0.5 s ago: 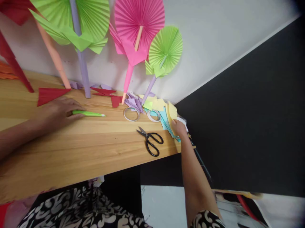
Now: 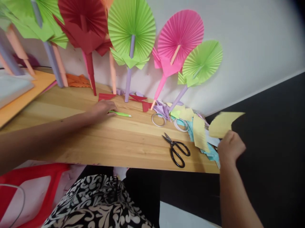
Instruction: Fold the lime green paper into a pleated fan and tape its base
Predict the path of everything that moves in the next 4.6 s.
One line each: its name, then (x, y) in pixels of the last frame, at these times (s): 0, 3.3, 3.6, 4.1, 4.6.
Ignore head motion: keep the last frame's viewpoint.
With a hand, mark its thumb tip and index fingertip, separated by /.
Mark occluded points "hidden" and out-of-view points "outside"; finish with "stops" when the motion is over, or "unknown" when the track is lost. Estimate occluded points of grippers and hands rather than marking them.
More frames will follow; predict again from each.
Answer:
lime green pleated paper: (121, 114) (129, 123) (130, 125) stops
yellow paper scrap: (223, 124) (204, 136) stops
left hand: (117, 113)/(116, 113) (127, 122)/(129, 123) (127, 122)/(128, 124) (127, 123)/(130, 123) (131, 125)/(129, 125)
right hand: (229, 134)/(224, 135) (177, 122)/(174, 120) (176, 120)/(175, 121) (147, 121)/(147, 123) (141, 122)/(141, 125)

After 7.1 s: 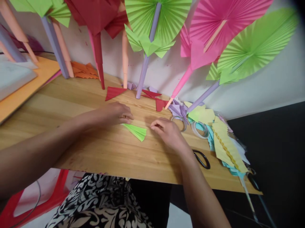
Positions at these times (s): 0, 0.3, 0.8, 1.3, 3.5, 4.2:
lime green pleated paper: (136, 131) (138, 131) (139, 133) (137, 132) (141, 133) (143, 133)
thin white string: (142, 123) (143, 125) (144, 127) (146, 125) (154, 122) (154, 122)
left hand: (132, 121)/(132, 122) (135, 130)/(136, 125) (139, 127)/(139, 127) (139, 124)/(136, 126) (142, 134)/(140, 130) (142, 127)/(137, 130)
right hand: (153, 127)/(152, 129) (149, 129)/(148, 132) (148, 129)/(146, 130) (152, 126)/(150, 127) (152, 136)/(145, 135) (144, 135)/(146, 133)

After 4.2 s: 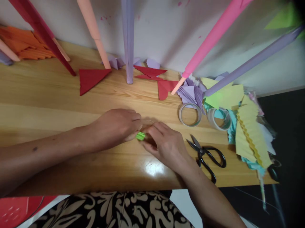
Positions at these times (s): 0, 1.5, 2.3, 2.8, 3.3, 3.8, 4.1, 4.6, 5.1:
lime green pleated paper: (140, 136) (134, 139) (134, 140) (133, 140) (133, 141) (134, 142) (134, 143) (135, 142) (130, 143)
thin white string: (150, 119) hidden hidden hidden hidden (144, 122) (143, 127) hidden hidden
left hand: (138, 130)/(132, 133) (142, 134)/(141, 133) (141, 131)/(137, 135) (138, 130)/(136, 135) (138, 132)/(137, 135) (136, 131)/(130, 134) (135, 131)/(130, 133) (136, 131)/(130, 132) (131, 131)/(135, 130)
right hand: (141, 140)/(144, 136) (148, 134)/(143, 125) (145, 135)/(142, 125) (146, 133)/(143, 122) (145, 133)/(140, 122) (151, 121)/(150, 122) (148, 128)/(150, 133) (143, 130)/(144, 134) (141, 132)/(143, 134)

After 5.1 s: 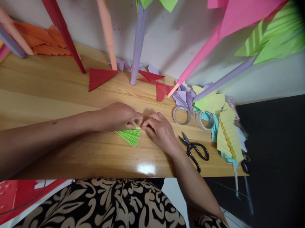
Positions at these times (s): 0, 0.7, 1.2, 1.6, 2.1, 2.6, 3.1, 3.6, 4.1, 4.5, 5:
lime green pleated paper: (131, 136) (132, 137) (131, 139) (133, 140) (137, 141) (134, 144) (131, 139) (127, 144) stops
thin white tape roll: (182, 115) (182, 115) (182, 115) (182, 115) (179, 117) (182, 109) (164, 112) (150, 118) (147, 112) (146, 123) (146, 119)
right hand: (142, 126)/(143, 129) (140, 127)/(141, 129) (140, 127)/(141, 130) (154, 121)/(150, 116) (175, 124)/(173, 122) (208, 115)/(202, 102) (180, 96)/(178, 98) (164, 104)/(160, 100) (167, 111)/(165, 104) (165, 119)/(160, 108) (169, 120)/(161, 116)

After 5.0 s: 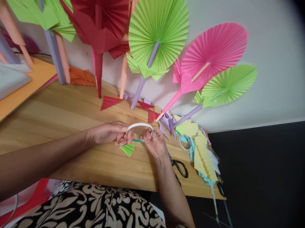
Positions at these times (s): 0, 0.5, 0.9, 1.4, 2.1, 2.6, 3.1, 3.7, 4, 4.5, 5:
thin white tape roll: (140, 132) (141, 137) (145, 127) (147, 125) (146, 125) (145, 126) (145, 126) (146, 127) (154, 127) (153, 139) (152, 151)
left hand: (129, 129)/(128, 140) (131, 136)/(128, 143) (134, 129)/(138, 127) (135, 132)/(139, 132) (135, 133)/(137, 132) (135, 132)/(133, 133) (135, 131)/(135, 129) (133, 131)/(132, 133) (132, 125)/(133, 126) (131, 136)/(128, 139) (131, 136)/(128, 140)
right hand: (154, 133)/(150, 131) (155, 133)/(145, 136) (144, 138)/(141, 141) (139, 134)/(140, 139) (139, 133)/(138, 138) (137, 134)/(138, 137) (137, 134)/(137, 136) (139, 131)/(137, 131) (148, 130)/(147, 133) (147, 136)/(148, 140) (139, 140)/(139, 144)

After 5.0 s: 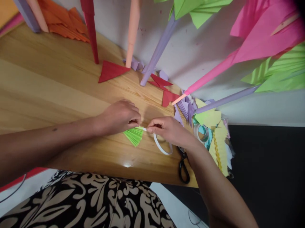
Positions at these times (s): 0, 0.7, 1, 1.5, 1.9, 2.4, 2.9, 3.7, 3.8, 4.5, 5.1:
thin white tape roll: (163, 142) (161, 143) (158, 143) (158, 144) (166, 145) (154, 146) (151, 147) (149, 147) (148, 147) (147, 149) (153, 147)
left hand: (139, 122)/(135, 126) (140, 122)/(135, 127) (140, 123)/(135, 126) (135, 126)/(133, 129) (136, 125)/(131, 129) (136, 124)/(130, 128) (135, 122)/(130, 126) (135, 123)/(128, 127) (135, 122)/(128, 127) (135, 121)/(129, 126) (136, 123)/(131, 127)
right hand: (149, 128)/(149, 133) (147, 128)/(146, 132) (145, 127)/(145, 132) (144, 127)/(144, 131) (155, 128)/(157, 133) (142, 128)/(144, 133) (141, 129)/(144, 132) (143, 128)/(142, 131) (142, 127)/(143, 131) (145, 130)/(144, 125) (145, 130)/(144, 122)

